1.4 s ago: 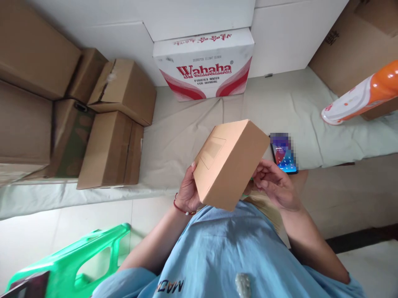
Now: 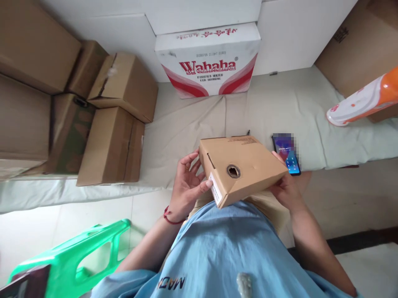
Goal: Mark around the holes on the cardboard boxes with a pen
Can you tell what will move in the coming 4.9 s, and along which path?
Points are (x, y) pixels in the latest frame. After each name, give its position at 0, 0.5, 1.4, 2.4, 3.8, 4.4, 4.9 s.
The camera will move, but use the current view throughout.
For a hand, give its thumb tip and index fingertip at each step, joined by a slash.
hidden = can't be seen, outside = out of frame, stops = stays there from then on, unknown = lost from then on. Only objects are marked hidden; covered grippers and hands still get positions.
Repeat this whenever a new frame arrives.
small flat cardboard box: (240, 168) (228, 167) (212, 169) (224, 145) (229, 144) stops
black and white pen: (248, 132) (248, 132) (248, 132) (232, 139) (229, 150) stops
left hand: (212, 180)/(198, 157) (193, 162)/(192, 161) (179, 160)/(176, 151) (209, 143)/(198, 130) (215, 166)/(213, 148) (215, 166)/(213, 148) unknown
right hand: (262, 181)/(270, 154) (261, 195)/(261, 170) (257, 150)/(249, 143) (223, 147)/(223, 146) (222, 156)/(222, 159) stops

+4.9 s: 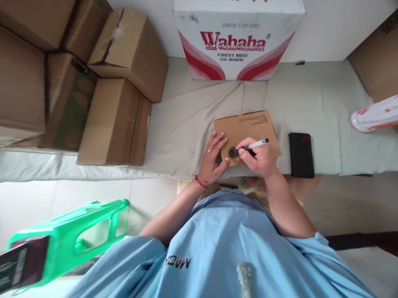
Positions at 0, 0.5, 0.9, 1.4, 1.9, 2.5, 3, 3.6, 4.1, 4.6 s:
black and white pen: (252, 146) (252, 147) (252, 147) (260, 145) (259, 147) (256, 148) (256, 146) (259, 146) (289, 157) (274, 162)
right hand: (240, 150)/(238, 154) (240, 152)/(238, 156) (241, 152)/(239, 156) (247, 147)/(244, 150) (247, 150)/(245, 153) (243, 149)/(238, 148) (243, 149)/(239, 149) (245, 148)/(243, 149) (289, 150)/(282, 144) (285, 161)/(313, 149)

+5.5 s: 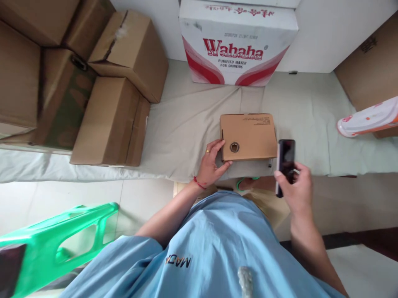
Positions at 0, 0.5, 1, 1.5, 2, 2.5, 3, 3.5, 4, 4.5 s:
small flat cardboard box: (248, 137) (251, 133) (251, 133) (249, 137) (250, 137) (245, 141) (242, 145) (162, 113) (141, 100) (144, 99)
black smartphone: (269, 156) (248, 159) (252, 159) (288, 155) (311, 155) (314, 158) stops
left hand: (231, 162)/(225, 142) (227, 162)/(226, 143) (229, 161)/(226, 142) (231, 162)/(226, 142) (231, 162)/(225, 143) (222, 147)/(217, 136) (225, 153)/(215, 145) (158, 136)/(135, 139) (165, 131)/(129, 132) (167, 130)/(146, 123)

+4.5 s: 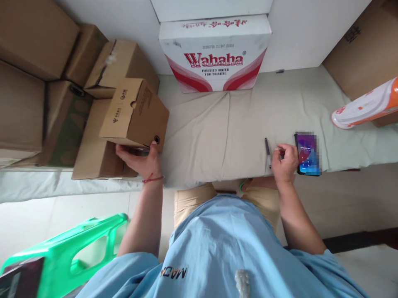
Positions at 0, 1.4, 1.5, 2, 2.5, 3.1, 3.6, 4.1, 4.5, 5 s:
small flat cardboard box: (135, 114) (242, 167) (242, 166) (241, 173) (226, 159) (228, 158) (219, 174) (233, 173) (229, 171) (229, 168)
left hand: (159, 141)/(140, 136) (211, 185)/(206, 156) (214, 183)/(209, 155) (213, 183)/(230, 181) (201, 168)/(196, 156) (208, 172)/(191, 157) (171, 166)/(186, 161) (201, 192)/(196, 172) (193, 190)/(192, 165) (201, 186)/(193, 164)
right hand: (277, 150)/(277, 147) (291, 151)/(267, 152) (295, 152)/(271, 151) (288, 155)/(271, 149) (254, 192)/(251, 173) (263, 176)/(261, 154) (264, 175)/(256, 156) (267, 172)/(256, 159) (261, 173)/(263, 154) (263, 171)/(266, 154)

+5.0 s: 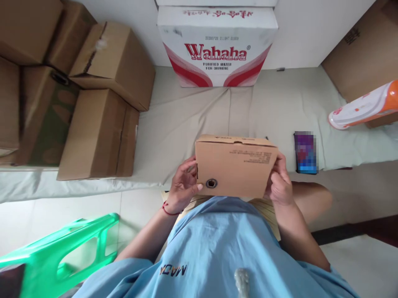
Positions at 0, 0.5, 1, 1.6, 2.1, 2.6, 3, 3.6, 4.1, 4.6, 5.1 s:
small flat cardboard box: (235, 167) (239, 151) (241, 148) stops
black and white pen: (267, 138) (271, 145) (275, 151) (297, 158) (262, 149) (263, 153) (249, 155) (244, 157) stops
left hand: (204, 186)/(196, 163) (218, 165)/(206, 150) (215, 165)/(207, 153) (224, 175)/(221, 157) (223, 175)/(220, 157) stops
right hand: (265, 170)/(268, 153) (269, 151)/(269, 148) (273, 153)/(275, 151) (297, 141)/(305, 120) (252, 147)/(243, 137) (248, 143)/(244, 140) (232, 160)/(230, 160) (230, 161)/(228, 162) (230, 160)/(227, 161) (230, 157)/(229, 158) (231, 157)/(229, 158)

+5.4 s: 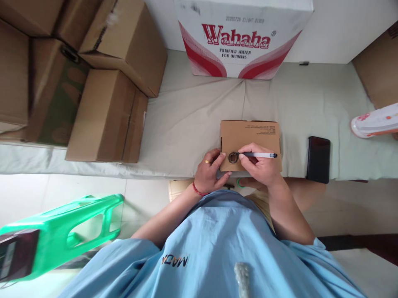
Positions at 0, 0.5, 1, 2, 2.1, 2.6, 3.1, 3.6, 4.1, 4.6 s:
black and white pen: (257, 155) (258, 153) (257, 157) (288, 145) stops
black smartphone: (318, 159) (318, 159) (318, 159) (318, 159) (320, 154) (319, 157) (297, 165) (247, 181) (249, 193) (253, 195)
right hand: (241, 155)/(239, 156) (243, 154)/(241, 157) (243, 160)/(242, 163) (293, 151)/(309, 134) (299, 156)/(331, 145) (303, 161)/(325, 162) unknown

